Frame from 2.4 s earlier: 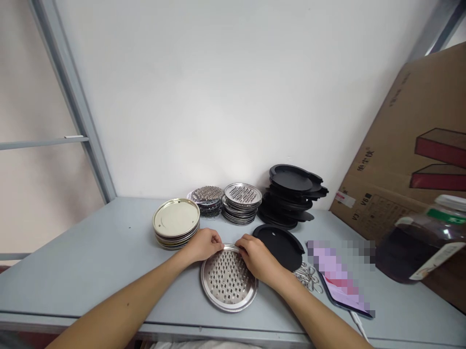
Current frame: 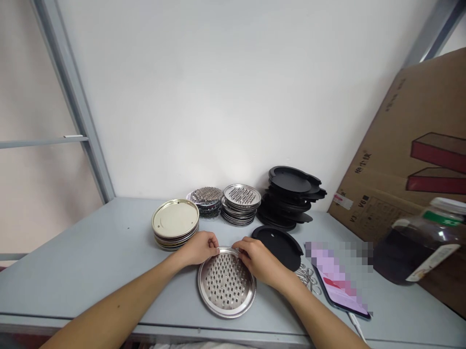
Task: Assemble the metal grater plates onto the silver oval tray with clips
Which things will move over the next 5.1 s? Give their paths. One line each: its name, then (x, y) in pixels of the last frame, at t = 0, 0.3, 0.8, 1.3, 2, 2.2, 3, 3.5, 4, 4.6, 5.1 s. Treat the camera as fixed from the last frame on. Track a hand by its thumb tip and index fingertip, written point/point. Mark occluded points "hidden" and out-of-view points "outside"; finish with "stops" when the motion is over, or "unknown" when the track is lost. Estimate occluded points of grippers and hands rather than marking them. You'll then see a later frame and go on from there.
left hand: (220, 251)/(218, 251) (221, 251)/(218, 251) (221, 251)/(217, 250) (219, 251)/(218, 251) (220, 249)/(219, 251) (219, 249)/(219, 251) (235, 282)/(235, 263) stops
right hand: (242, 253)/(235, 258) (242, 254)/(235, 258) (242, 254)/(234, 258) (240, 253)/(233, 255) (241, 251)/(234, 251) (240, 252)/(234, 254) (244, 253)/(234, 256) (243, 252)/(234, 256) (243, 252)/(234, 256) (243, 247)/(237, 245) (254, 243)/(252, 241)

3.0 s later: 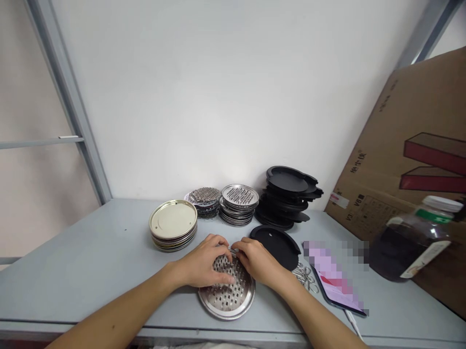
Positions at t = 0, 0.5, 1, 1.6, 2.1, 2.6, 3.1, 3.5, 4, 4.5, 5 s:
black round lid: (275, 248) (275, 248) (275, 248) (275, 248) (275, 248) (275, 248) (273, 249) (267, 250) (251, 248) (235, 250) (228, 245)
left hand: (233, 282)/(233, 263) (231, 282)/(234, 264) (230, 282)/(234, 264) (230, 282)/(234, 264) (231, 279)/(233, 263) (232, 279)/(233, 263) (232, 279)/(233, 262) (232, 278)/(234, 264) (224, 255)/(226, 250) (220, 228)/(222, 229) (212, 225)/(215, 218)
right hand: (242, 253)/(232, 256) (242, 252)/(233, 256) (242, 252)/(232, 256) (241, 247)/(236, 245) (253, 243)/(250, 241) (251, 243)/(249, 240) (251, 244)/(247, 245) (245, 250)/(240, 244) (236, 256)/(227, 253) (234, 278)/(215, 262) (259, 226)/(252, 221)

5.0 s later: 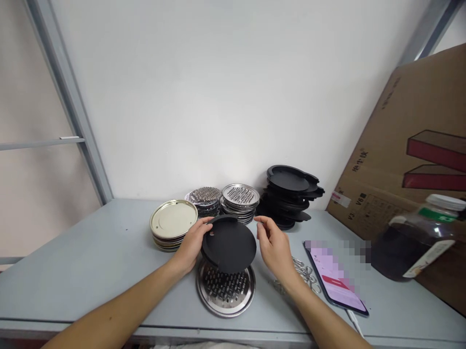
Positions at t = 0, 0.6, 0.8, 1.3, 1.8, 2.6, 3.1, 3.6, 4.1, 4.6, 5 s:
black round lid: (229, 244) (227, 243) (227, 243) (227, 244) (228, 245) (239, 237) (256, 242) (265, 245) stops
left hand: (213, 225)/(216, 218) (211, 224)/(215, 217) (211, 224)/(214, 218) (211, 226)/(214, 218) (212, 227)/(215, 221) (226, 236)/(224, 222) (229, 237)/(230, 232) (232, 254)/(234, 251) (224, 250)/(229, 245) (219, 251)/(227, 253) (218, 252)/(226, 254)
right hand: (260, 226)/(253, 221) (252, 255)/(247, 261) (251, 257)/(245, 261) (253, 257)/(246, 260) (254, 234)/(245, 225) (231, 252)/(232, 243) (240, 254)/(231, 241) (246, 249)/(239, 242) (250, 248)/(243, 239) (244, 246)/(238, 239) (237, 253)/(231, 253)

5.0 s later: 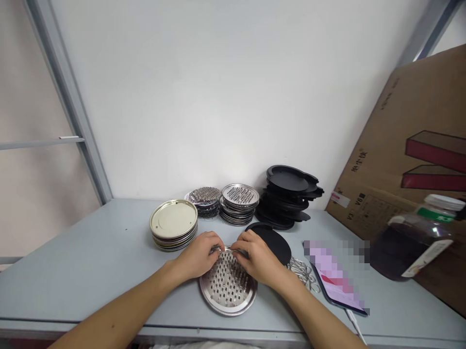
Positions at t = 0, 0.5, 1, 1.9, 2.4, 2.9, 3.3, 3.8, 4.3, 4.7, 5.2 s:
slotted silver grater plate: (240, 194) (240, 194) (240, 194) (240, 195) (240, 194) (240, 194) (241, 195) (236, 196) (233, 227) (230, 253) (223, 273)
left hand: (217, 252)/(226, 254) (212, 250)/(221, 257) (211, 251)/(221, 258) (210, 250)/(219, 253) (211, 249)/(219, 254) (210, 249)/(219, 254) (210, 249)/(219, 254) (213, 245)/(218, 245) (206, 226)/(209, 222) (215, 231)/(215, 229) (219, 249)/(220, 243)
right hand: (237, 253)/(231, 253) (228, 259)/(226, 260) (228, 257)/(226, 260) (244, 209)/(241, 205) (243, 203)/(239, 205) (243, 203)/(239, 203) (245, 200)/(239, 202) (249, 210)/(243, 205) (255, 235)/(251, 233) (254, 250)/(254, 249) (246, 256)/(252, 271)

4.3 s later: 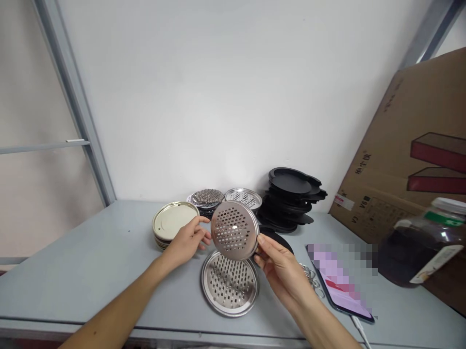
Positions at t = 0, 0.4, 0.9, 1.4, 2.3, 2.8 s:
slotted silver grater plate: (234, 230) (232, 256) (224, 276) (226, 277) stops
left hand: (208, 229)/(211, 224) (216, 234)/(217, 231) (221, 252)/(222, 245) (221, 255)/(219, 247) (236, 287)/(242, 249) (240, 302)/(242, 248)
right hand: (257, 238)/(253, 236) (256, 253)/(257, 252) (249, 259)/(254, 275) (248, 266)/(250, 267) (245, 266)/(242, 248) (236, 280)/(231, 250)

